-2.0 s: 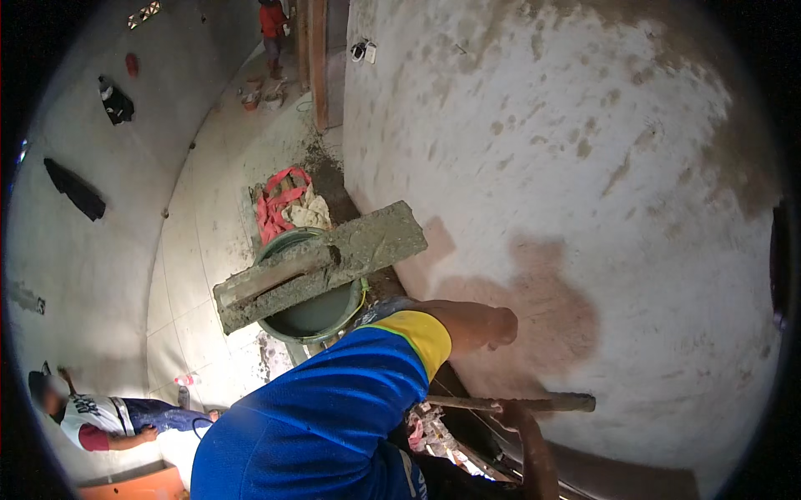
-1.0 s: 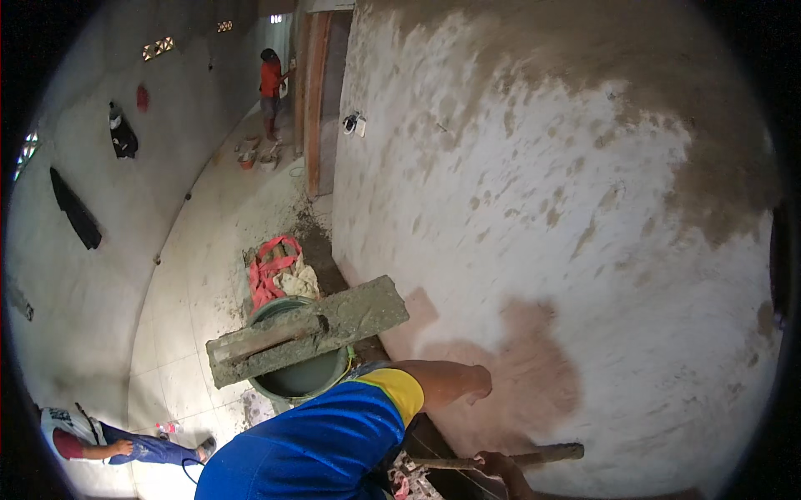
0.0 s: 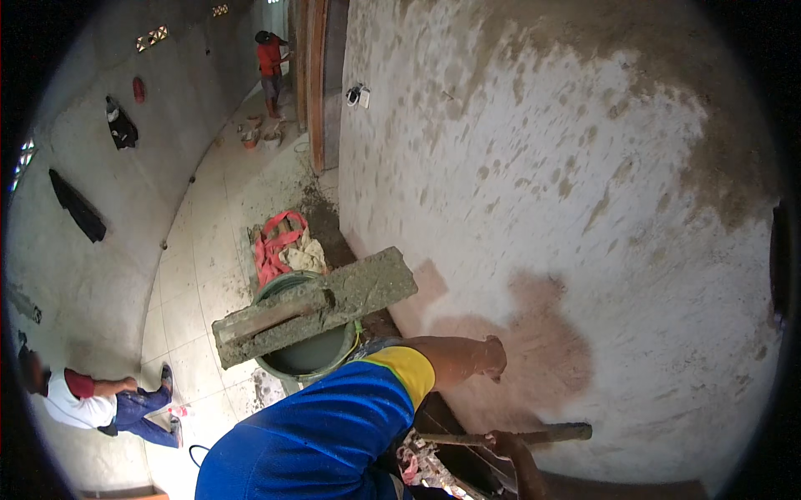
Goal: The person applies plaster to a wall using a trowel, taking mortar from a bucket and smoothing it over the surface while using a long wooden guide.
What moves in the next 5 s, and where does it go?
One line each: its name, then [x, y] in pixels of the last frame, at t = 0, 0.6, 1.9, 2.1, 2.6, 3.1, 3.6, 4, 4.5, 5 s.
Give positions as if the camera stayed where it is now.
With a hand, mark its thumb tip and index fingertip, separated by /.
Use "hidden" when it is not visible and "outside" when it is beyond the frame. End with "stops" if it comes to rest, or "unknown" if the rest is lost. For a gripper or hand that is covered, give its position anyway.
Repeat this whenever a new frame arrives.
left hand: [493, 381]/[486, 369] [479, 378]/[483, 372] [479, 379]/[485, 371] [478, 380]/[483, 370] [477, 371]/[482, 364] [471, 382]/[475, 375] [490, 372]/[500, 362] [482, 375]/[484, 365] [479, 381]/[485, 369] [466, 342]/[470, 329]
right hand: [485, 446]/[487, 438] [490, 445]/[491, 440] [501, 445]/[493, 435] [497, 444]/[489, 434] [490, 446]/[488, 436] [488, 446]/[487, 437] [492, 439]/[494, 431] [486, 441]/[490, 432] [493, 443]/[499, 435] [486, 435]/[492, 427]

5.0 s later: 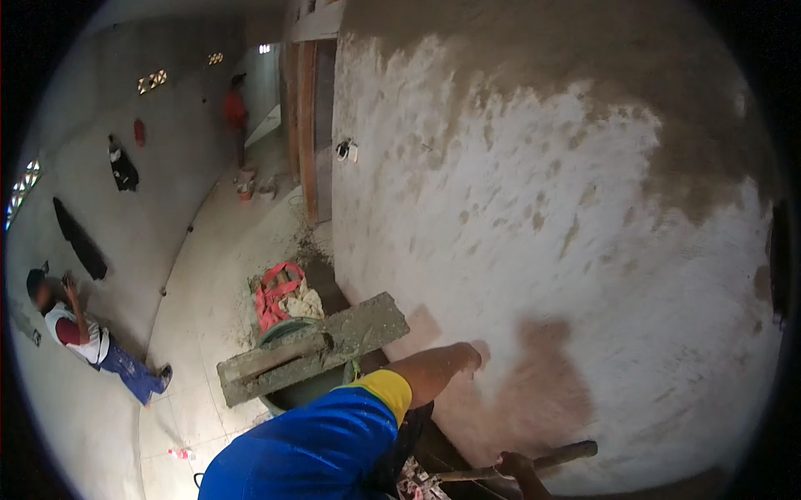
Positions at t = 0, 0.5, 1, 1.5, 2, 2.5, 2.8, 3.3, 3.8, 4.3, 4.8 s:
left hand: [468, 380]/[472, 369] [476, 388]/[484, 375] [470, 388]/[482, 373] [480, 388]/[487, 380] [489, 398]/[494, 390] [482, 399]/[486, 390] stops

